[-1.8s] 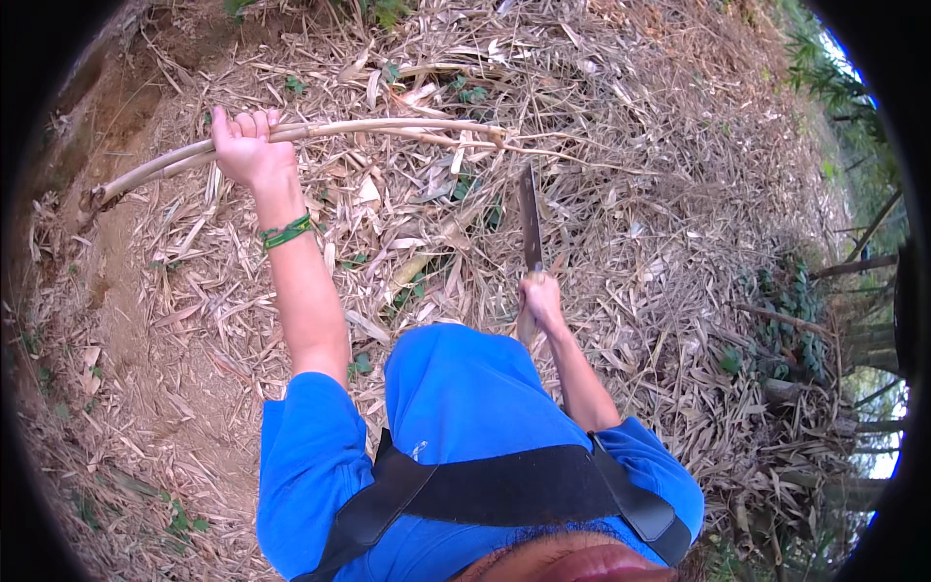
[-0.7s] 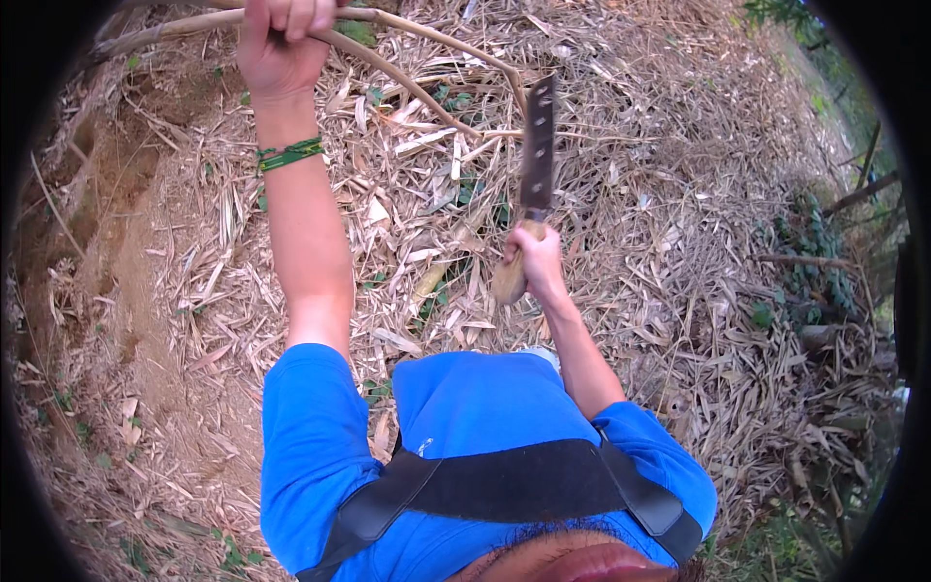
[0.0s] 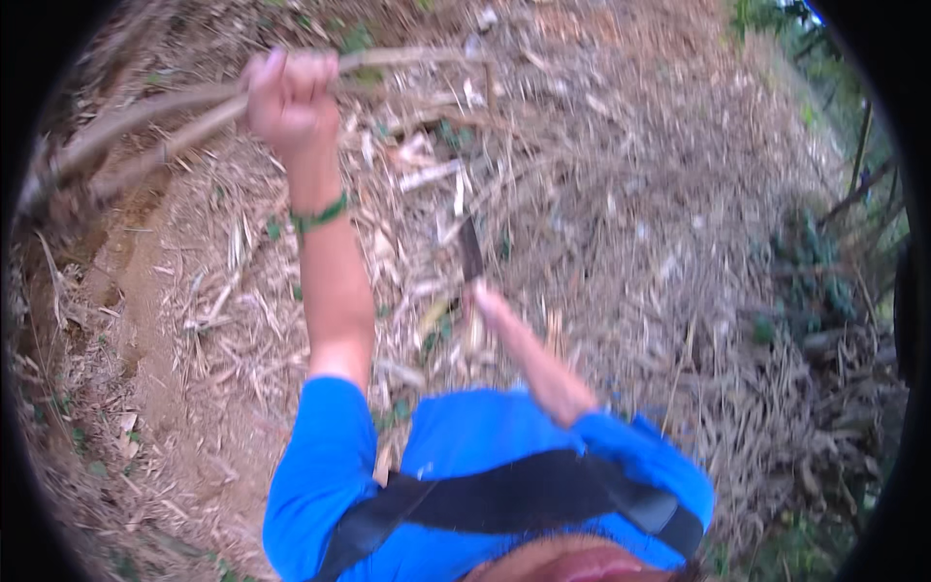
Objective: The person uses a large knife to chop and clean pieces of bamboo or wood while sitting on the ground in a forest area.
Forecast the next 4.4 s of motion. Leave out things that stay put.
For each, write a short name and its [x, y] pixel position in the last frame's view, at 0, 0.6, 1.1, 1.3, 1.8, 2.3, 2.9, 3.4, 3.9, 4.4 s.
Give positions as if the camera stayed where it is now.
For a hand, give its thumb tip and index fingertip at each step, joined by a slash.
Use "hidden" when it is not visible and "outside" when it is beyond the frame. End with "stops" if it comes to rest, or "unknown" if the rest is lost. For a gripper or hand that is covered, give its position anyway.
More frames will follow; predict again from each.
large knife with wooden handle: [473, 269] [511, 238] [534, 147] [654, 168] [426, 295] [280, 310] [249, 446] [332, 486] [300, 555] [329, 577]
pair of dry bamboo sticks: [284, 80] [278, 109] [256, 158] [260, 153] [145, 260] [234, 373] [236, 562] outside outside outside
left hand: [276, 70]/[282, 110] [292, 85]/[301, 112] [234, 141]/[247, 168] [249, 127]/[259, 156] [137, 234]/[147, 249] [196, 364]/[195, 348] [201, 568]/[194, 560] outside outside outside
right hand: [468, 289]/[467, 295] [497, 240]/[500, 241] [509, 218]/[510, 218] [528, 190]/[526, 188] [434, 329]/[435, 330] [307, 365]/[300, 346] [286, 478]/[280, 468] [359, 489]/[360, 485] [317, 553]/[317, 549] [337, 570]/[338, 566]

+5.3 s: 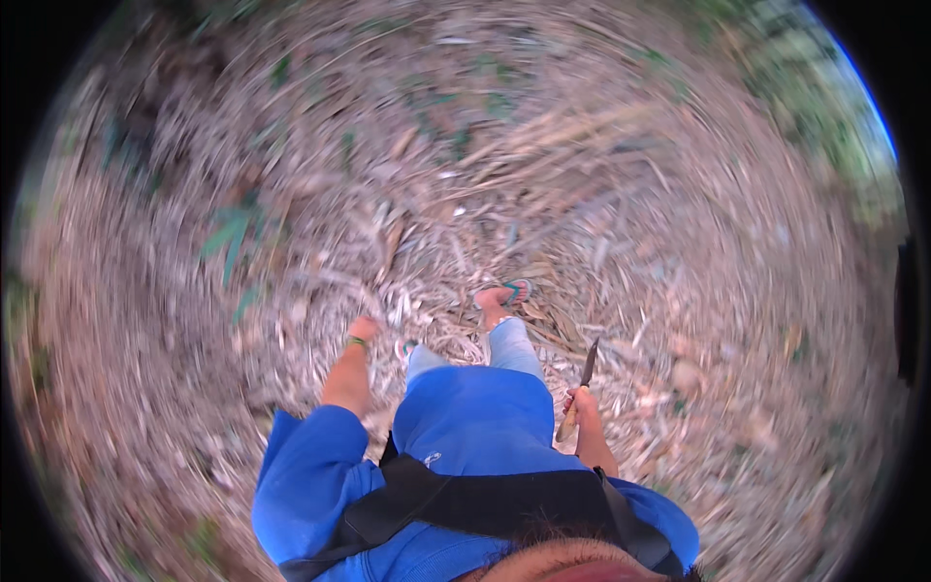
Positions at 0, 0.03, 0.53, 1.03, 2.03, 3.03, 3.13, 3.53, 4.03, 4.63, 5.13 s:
large knife with wooden handle: [585, 381] [584, 376] [497, 287] [313, 272] [216, 287] [156, 362] [135, 349] [110, 284] [174, 320] [67, 268] [206, 327]
long thin bamboo branch: hidden hidden hidden hidden [210, 382] [158, 388] [137, 374] [115, 318] [178, 318] [141, 256] [168, 215]
left hand: [388, 319]/[381, 317] [360, 326]/[355, 327] [330, 419]/[339, 419] [345, 439]/[351, 439] [251, 443]/[262, 444] [165, 396]/[154, 385] [151, 368]/[143, 362] [153, 289]/[167, 285] [178, 300]/[180, 296] [147, 310]/[161, 311] [162, 272]/[173, 271]
right hand: [572, 386]/[573, 389] [571, 382]/[573, 385] [493, 309]/[496, 314] [337, 306]/[342, 306] [233, 308]/[238, 302] [179, 386]/[182, 377] [158, 373]/[160, 361] [141, 319]/[142, 304] [207, 362]/[210, 345] [110, 266]/[124, 243] [233, 366]/[220, 349]

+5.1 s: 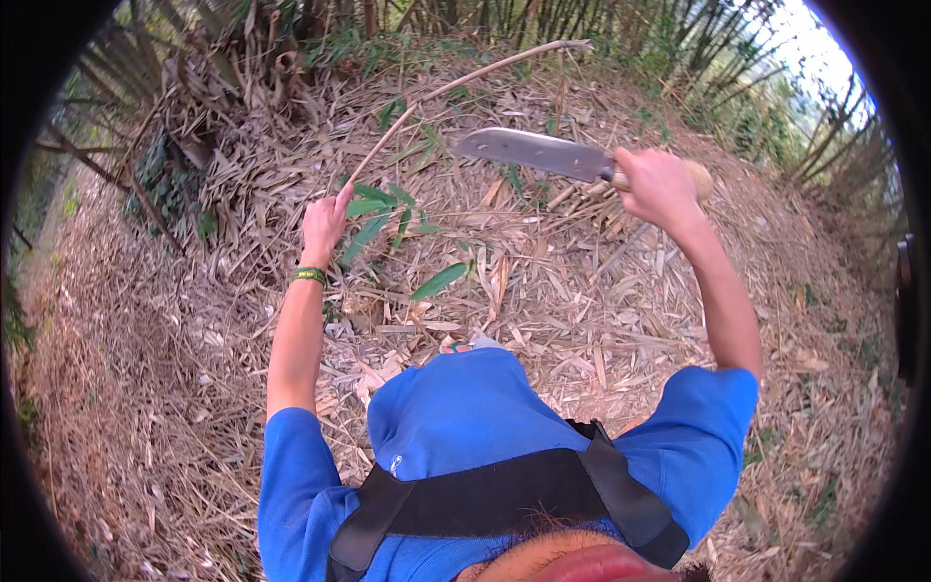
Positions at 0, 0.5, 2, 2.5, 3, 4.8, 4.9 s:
large knife with wooden handle: [575, 160] [552, 178] [568, 208] [363, 234] [272, 260] [344, 224] [347, 223]
long thin bamboo branch: [400, 121] [445, 134] [280, 130] [147, 273] [130, 387] [304, 311] [306, 312]
left hand: [349, 188]/[339, 209] [399, 186]/[384, 203] [288, 127]/[292, 128] unknown
right hand: [623, 184]/[619, 163] [624, 169]/[613, 157] [571, 250]/[573, 250] [393, 284]/[397, 276] [294, 313]/[299, 304] [357, 241]/[369, 220] [361, 243]/[372, 223]

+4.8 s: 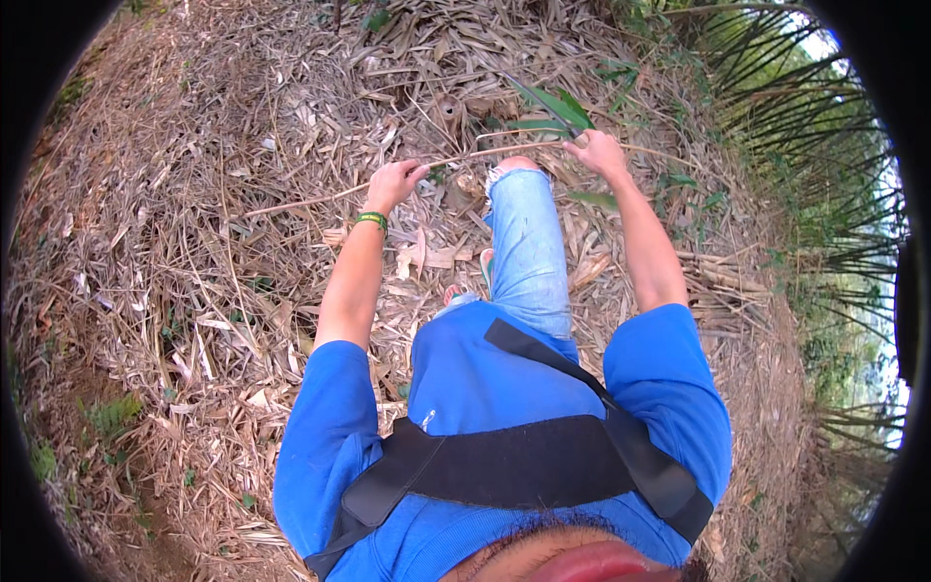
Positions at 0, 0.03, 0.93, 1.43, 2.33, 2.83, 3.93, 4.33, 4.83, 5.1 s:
large knife with wooden handle: [564, 125] [567, 126] [677, 93] [735, 115] [737, 196] [723, 185] [787, 206] [768, 177] [788, 234] [785, 305]
long thin bamboo branch: [465, 156] [466, 158] [596, 84] [707, 128] [562, 58] [579, 118] [584, 122] [641, 155] [673, 214] [698, 251]
left hand: [428, 172]/[418, 174] [430, 174]/[419, 176] [613, 35]/[617, 55] [720, 33]/[727, 46] [424, 1]/[460, 5] [440, 70]/[447, 77] [521, 138]/[519, 145] [600, 179]/[598, 177] [628, 195]/[622, 213] [661, 232]/[628, 216]
right hand: [566, 147]/[584, 142] [566, 152]/[584, 146] [656, 92]/[655, 95] [740, 64]/[737, 67] [701, 210]/[711, 200] [690, 213]/[703, 201] [749, 219]/[755, 215] [735, 184]/[735, 175] [777, 216]/[781, 214] [782, 285]/[783, 290]

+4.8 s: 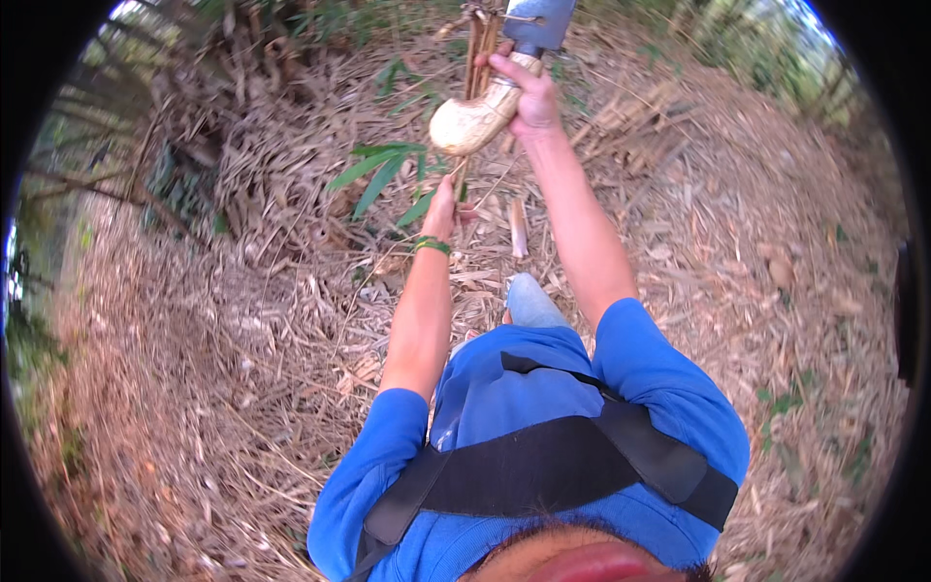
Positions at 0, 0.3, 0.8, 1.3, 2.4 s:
large knife with wooden handle: [524, 51] [625, 88] [725, 173] [701, 305] [570, 225]
long thin bamboo branch: [464, 153] [520, 147] [612, 168] hidden hidden
left hand: [444, 172]/[460, 184] [491, 165]/[464, 182] [594, 189]/[584, 184] [700, 95]/[681, 74] [504, 454]/[497, 455]
right hand: [494, 58]/[499, 49] [599, 80]/[607, 80] [705, 171]/[707, 171] [684, 307]/[685, 308] [570, 237]/[572, 240]

